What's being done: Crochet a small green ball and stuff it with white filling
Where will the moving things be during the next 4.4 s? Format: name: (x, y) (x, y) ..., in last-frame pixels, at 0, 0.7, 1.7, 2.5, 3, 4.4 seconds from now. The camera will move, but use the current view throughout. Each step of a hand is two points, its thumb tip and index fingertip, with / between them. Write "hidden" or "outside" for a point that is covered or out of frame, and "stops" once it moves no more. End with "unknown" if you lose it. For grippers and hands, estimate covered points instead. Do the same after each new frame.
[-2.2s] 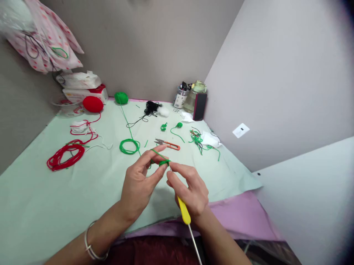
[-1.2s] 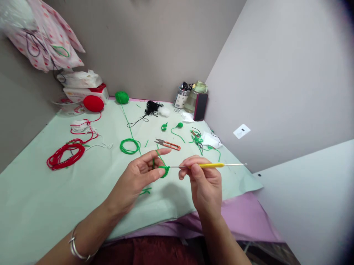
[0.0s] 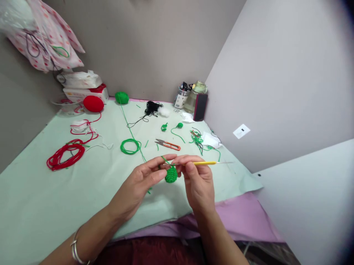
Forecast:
yellow-handled crochet hook: (203, 163) (209, 170) (212, 174) (199, 210) (206, 192) (203, 171)
small green crocheted ball: (171, 174) (162, 173) (161, 171) (163, 169) (165, 172) (170, 177)
left hand: (170, 170)/(176, 157) (166, 174)/(172, 156) (165, 171)/(169, 153) (167, 169)/(169, 154) (169, 168)/(171, 154) (173, 174)/(170, 167)
right hand: (186, 161)/(178, 165) (187, 169)/(177, 173) (188, 168)/(177, 172) (176, 182)/(166, 180) (181, 176)/(174, 173) (184, 169)/(176, 169)

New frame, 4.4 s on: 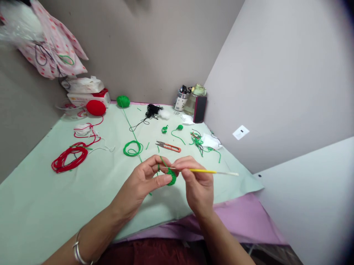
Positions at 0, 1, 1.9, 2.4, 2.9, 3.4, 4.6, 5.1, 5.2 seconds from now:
yellow-handled crochet hook: (203, 172) (192, 115) (153, 157) stops
small green crocheted ball: (171, 177) (119, 146) (162, 115) (152, 110) (144, 114) (142, 120) (147, 128) (147, 128) (150, 136)
wad of white filling: (164, 115) (164, 115) (164, 115) (164, 115) (164, 115) (164, 115) (157, 123) (134, 123) (132, 125)
left hand: (174, 174)/(171, 168) (128, 137)/(125, 145) (152, 145)/(163, 140) (150, 116)/(150, 115) (143, 122)/(145, 120) (144, 126)/(145, 127) (142, 123)/(146, 118) (137, 110)/(140, 112) (138, 108)/(140, 116)
right hand: (184, 169)/(176, 170) (187, 118)/(178, 120) (162, 121)/(162, 118) (153, 119)/(152, 116) (140, 120)/(140, 124) (144, 129)/(146, 137) (152, 115)/(154, 118) (148, 122)/(147, 123) (153, 139)/(150, 135)

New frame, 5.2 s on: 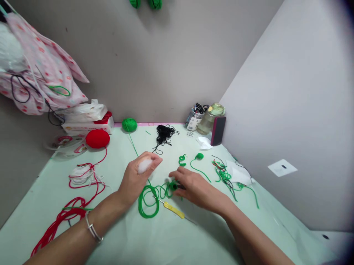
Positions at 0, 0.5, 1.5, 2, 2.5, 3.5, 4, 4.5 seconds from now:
small green crocheted ball: (174, 186) (169, 175) (163, 168) (161, 164) (157, 161) (160, 166) (166, 163) (167, 163)
wad of white filling: (145, 166) (156, 173) (153, 171) (150, 167) (146, 165) (151, 169) (154, 171) (162, 173)
left hand: (160, 157)/(161, 163) (168, 165)/(167, 170) (162, 169)/(163, 171) (160, 163)/(160, 164) (157, 161)/(155, 162) (161, 166)/(158, 167) (158, 157)/(160, 161) (168, 168)/(169, 167)
right hand: (176, 189)/(171, 181) (179, 177)/(165, 170) (172, 163)/(174, 164) (165, 170)/(165, 173) (168, 167)/(169, 173) (162, 178)/(165, 163) (168, 165)/(170, 174) (170, 174)/(176, 179)

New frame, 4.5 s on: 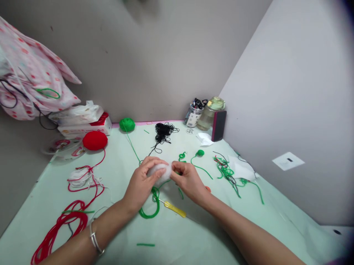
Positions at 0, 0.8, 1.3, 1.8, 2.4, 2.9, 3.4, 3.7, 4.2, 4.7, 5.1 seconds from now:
small green crocheted ball: (164, 163) (165, 163) (166, 168) (160, 169) (164, 169) (166, 168) (161, 172) (163, 170) (163, 170) (167, 169) (165, 171)
wad of white filling: (161, 173) (160, 173) (159, 176) (157, 178) (158, 179) (160, 183) (156, 179) (159, 184) (157, 183) (166, 185) (162, 185)
left hand: (165, 168)/(167, 166) (164, 168)/(160, 166) (163, 171)/(162, 171) (159, 171)/(156, 171) (167, 171)/(161, 172) (166, 169)/(162, 174) (164, 173)/(158, 173) (166, 170)/(157, 175) (164, 169)/(158, 168) (167, 173)/(162, 172) (166, 170)/(160, 172)
right hand: (169, 173)/(175, 179) (170, 171)/(169, 176) (170, 174)/(170, 181) (163, 180)/(165, 183) (166, 175)/(169, 182) (167, 175)/(172, 181) (163, 179)/(164, 187) (170, 171)/(180, 178) (166, 176)/(170, 180) (171, 172)/(175, 179) (169, 178)/(173, 182)

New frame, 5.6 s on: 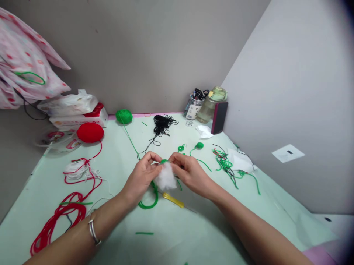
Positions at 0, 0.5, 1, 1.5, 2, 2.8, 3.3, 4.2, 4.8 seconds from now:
wad of white filling: (165, 177) (169, 176) (159, 180) (163, 177) (160, 178) (161, 177) (164, 177) stops
right hand: (170, 165)/(172, 172) (168, 164)/(174, 170) (167, 174)/(168, 179) (168, 164)/(174, 174) (167, 170)/(173, 176) (166, 172)/(171, 176) (169, 168)/(172, 178) (170, 167)/(173, 174) (170, 170)/(177, 175)

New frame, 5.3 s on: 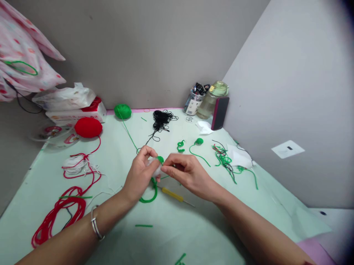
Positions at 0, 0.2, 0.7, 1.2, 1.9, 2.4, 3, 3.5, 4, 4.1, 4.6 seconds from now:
wad of white filling: (156, 169) (158, 170) (157, 168) (160, 167) (160, 168) (157, 171) (162, 172) (157, 169) (156, 170) (158, 169) (163, 168)
left hand: (163, 159)/(155, 158) (163, 157)/(156, 161) (163, 158)/(156, 158) (168, 160)/(159, 161) (167, 156)/(158, 161) (163, 163)/(157, 162) (164, 160)/(157, 163) (165, 166)/(160, 165) (162, 158)/(155, 161) (163, 156)/(157, 162) (165, 159)/(158, 160)
right hand: (162, 167)/(163, 177) (169, 164)/(179, 172) (165, 164)/(169, 167) (169, 162)/(172, 171) (168, 163)/(173, 168) (167, 166)/(168, 176) (168, 163)/(166, 163) (168, 167)/(167, 169) (164, 167)/(167, 170) (167, 164)/(169, 169) (172, 163)/(171, 169)

